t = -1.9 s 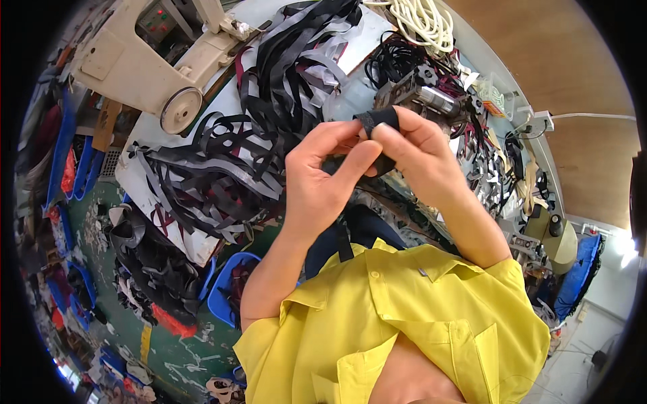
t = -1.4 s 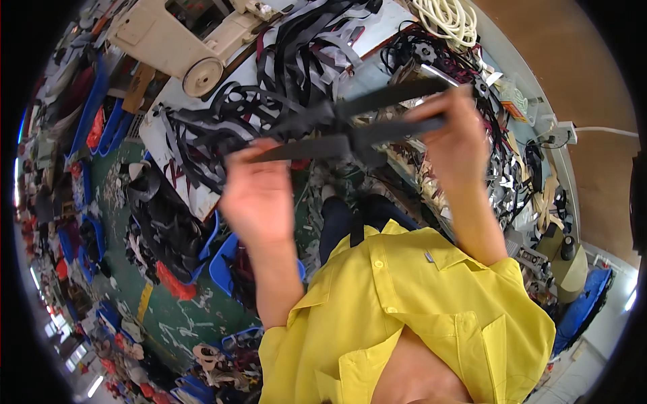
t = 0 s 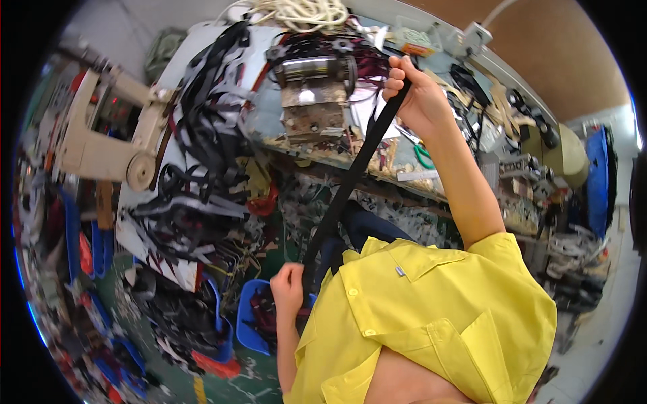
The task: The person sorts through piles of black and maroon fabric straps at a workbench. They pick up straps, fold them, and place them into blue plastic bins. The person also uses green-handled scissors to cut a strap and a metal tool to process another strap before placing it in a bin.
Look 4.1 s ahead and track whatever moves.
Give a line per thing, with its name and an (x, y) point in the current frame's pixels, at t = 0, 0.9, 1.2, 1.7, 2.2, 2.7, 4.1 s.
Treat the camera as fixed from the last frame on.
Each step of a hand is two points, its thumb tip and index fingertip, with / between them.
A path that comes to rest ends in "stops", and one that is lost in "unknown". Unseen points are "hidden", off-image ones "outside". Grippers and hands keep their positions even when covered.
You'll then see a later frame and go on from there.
long black fabric strap: (356, 170) (396, 129) (408, 142) (388, 131) (358, 144) (341, 141) (211, 292)
green and orange handled scissors: (419, 149) (419, 149) (419, 149) (419, 149) (419, 149) (419, 149) (221, 242)
left hand: (299, 267)/(300, 270) (373, 166)/(372, 158) (364, 180)/(368, 185) (364, 165)/(368, 166) (346, 151)/(352, 154) (338, 128)/(348, 136) (226, 296)/(211, 291)
right hand: (409, 57)/(394, 62) (408, 78)/(383, 91) (433, 96)/(422, 123) (408, 95)/(393, 114) (358, 174)/(360, 176) (380, 181)/(381, 180) (211, 304)/(209, 276)

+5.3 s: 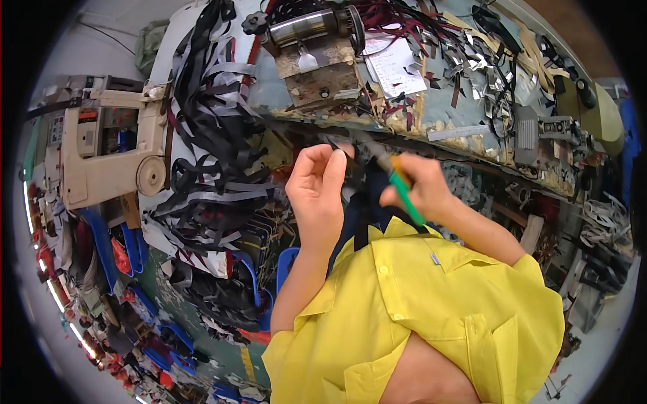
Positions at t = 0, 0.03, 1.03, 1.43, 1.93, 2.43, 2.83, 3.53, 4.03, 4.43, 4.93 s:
long black fabric strap: (339, 151) (335, 141) (335, 100) (337, 110) (335, 118) (339, 124) (345, 130) (351, 134) (344, 121) (311, 67) (349, 165)
green and orange handled scissors: (392, 172) (402, 157) (447, 102) stops
small metal strap folding guide: (307, 62) (307, 62) (311, 69) (319, 90) (329, 102) (333, 110) (338, 115) (344, 125) (337, 127) (311, 59) (315, 62)
left hand: (338, 159)/(336, 153) (341, 151)/(337, 145) (309, 78)/(313, 74) (327, 113)/(327, 103) (343, 125)/(345, 124) (339, 131)/(349, 131) (338, 130)/(346, 133) (356, 139)/(359, 143) (344, 128)/(350, 134) (313, 74)/(328, 87) (360, 264)/(368, 269)
right hand: (383, 191)/(401, 166) (390, 171)/(408, 155) (335, 91)/(338, 90) (331, 88)/(334, 95) (340, 105)/(339, 109) (346, 116)/(345, 119) (347, 124)/(349, 124) (353, 116)/(355, 120) (348, 77)/(345, 85) (383, 75)/(379, 82) (391, 72)/(389, 76)

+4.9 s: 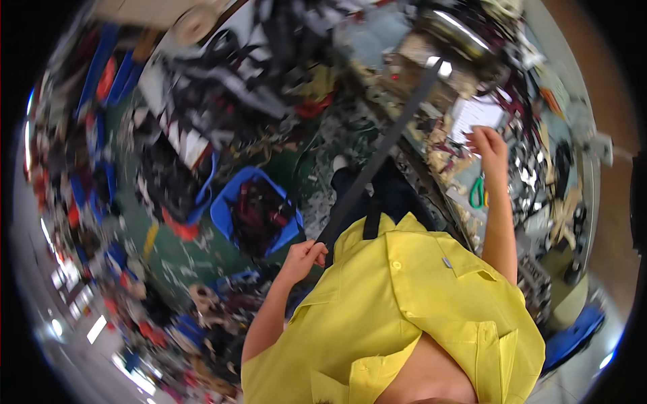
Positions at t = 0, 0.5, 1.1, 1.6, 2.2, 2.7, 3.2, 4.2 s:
long black fabric strap: (376, 160) (375, 186) (376, 187) (379, 176) (370, 160) (367, 155) (369, 143) (451, 25)
left hand: (322, 245)/(324, 253) (315, 280)/(316, 289) (310, 288)/(312, 298) (304, 292)/(304, 302) (295, 289)/(291, 301) (303, 276)/(304, 284) (315, 245)/(317, 255) (406, 90)/(406, 101)
right hand: (476, 130)/(470, 129) (515, 111)/(511, 108) (517, 107)/(514, 106) (515, 107)/(511, 107) (531, 73)/(526, 75) (486, 23)/(481, 30) (465, 23)/(460, 40) (454, 3)/(445, 11)

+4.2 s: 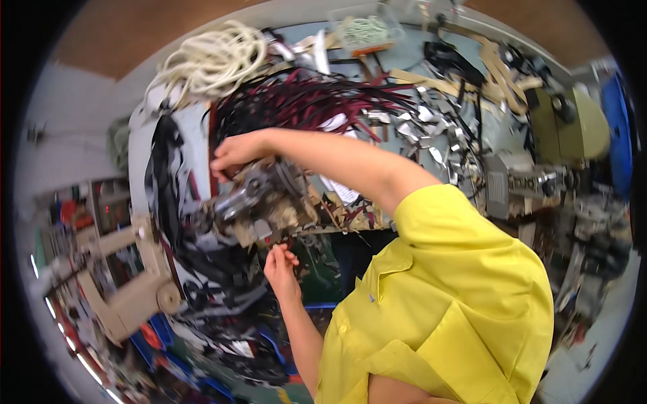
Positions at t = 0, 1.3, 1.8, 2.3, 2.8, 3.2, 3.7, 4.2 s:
bundle of black and maroon straps: (288, 103) (288, 116) (287, 116) (286, 112) (284, 113) (289, 102) (256, 87) (232, 73)
left hand: (275, 250)/(285, 249) (224, 282)/(226, 280) (200, 273)/(201, 261) (202, 250)/(204, 231) (193, 255)/(193, 233) (191, 210)/(194, 192) outside unknown
right hand: (217, 172)/(225, 178) (356, 86)/(352, 79) (353, 101)/(353, 102) (358, 99)/(356, 94) (357, 105)/(356, 106) (360, 61)/(354, 56) outside (362, 91)/(362, 90)

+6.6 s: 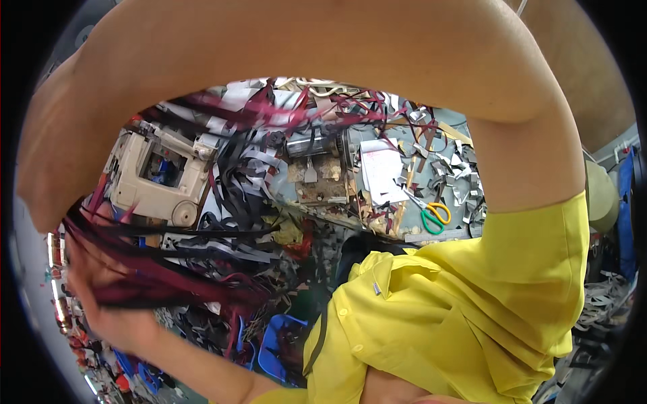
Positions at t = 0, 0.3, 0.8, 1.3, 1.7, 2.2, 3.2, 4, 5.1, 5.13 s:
bundle of black and maroon straps: (162, 268) (183, 313) (210, 358) (174, 391) (186, 387) (176, 356) (174, 317) (196, 330) (256, 268) (258, 271)
left hand: (68, 305)/(66, 253) (70, 336)/(79, 330) outside (170, 402)/(186, 394) (173, 398)/(179, 381) (176, 367)/(183, 359) (175, 327)/(169, 321) (221, 334)/(209, 309) (261, 273)/(277, 278) (263, 275)/(279, 280)
right hand: (114, 126)/(113, 115) (217, 24)/(202, 23) outside (245, 383)/(192, 364) (225, 397)/(175, 358) (187, 335)/(176, 327) (166, 311)/(140, 276) (195, 317)/(177, 311) (348, 150)/(350, 152) (346, 147)/(349, 147)

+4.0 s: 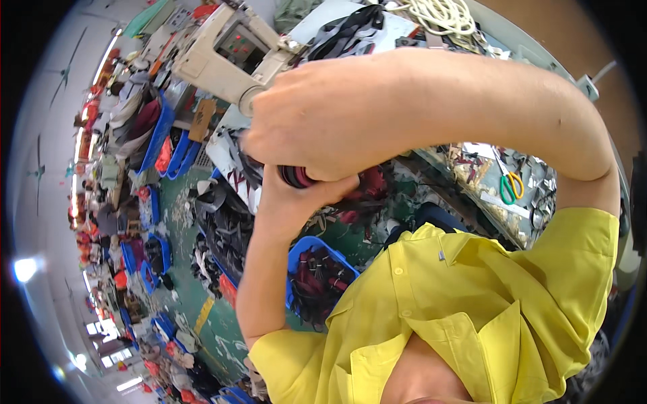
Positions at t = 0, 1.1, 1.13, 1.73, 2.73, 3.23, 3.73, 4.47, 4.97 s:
bundle of black and maroon straps: (303, 176) (378, 143) (379, 148) (380, 150) (280, 246) (254, 301) (281, 275) (287, 294) (305, 261)
pale rubber band: hidden (471, 77) (465, 77) hidden hidden (275, 292) (298, 321) (301, 306) (323, 280)
left hand: (340, 191)/(326, 158) (382, 152)/(396, 164) (383, 154)/(396, 167) (387, 146)/(393, 140) (295, 250)/(301, 248) (255, 291)/(268, 290) (288, 289)/(281, 285) (297, 289)/(302, 286) (303, 302)/(307, 291)
right hand: (324, 151)/(295, 137) (474, 90)/(474, 92) (470, 86)/(472, 89) (477, 78)/(478, 81) (300, 228)/(301, 229) (291, 291)/(294, 295) (313, 352)/(259, 339) (298, 319)/(256, 293) (288, 243)/(286, 241)

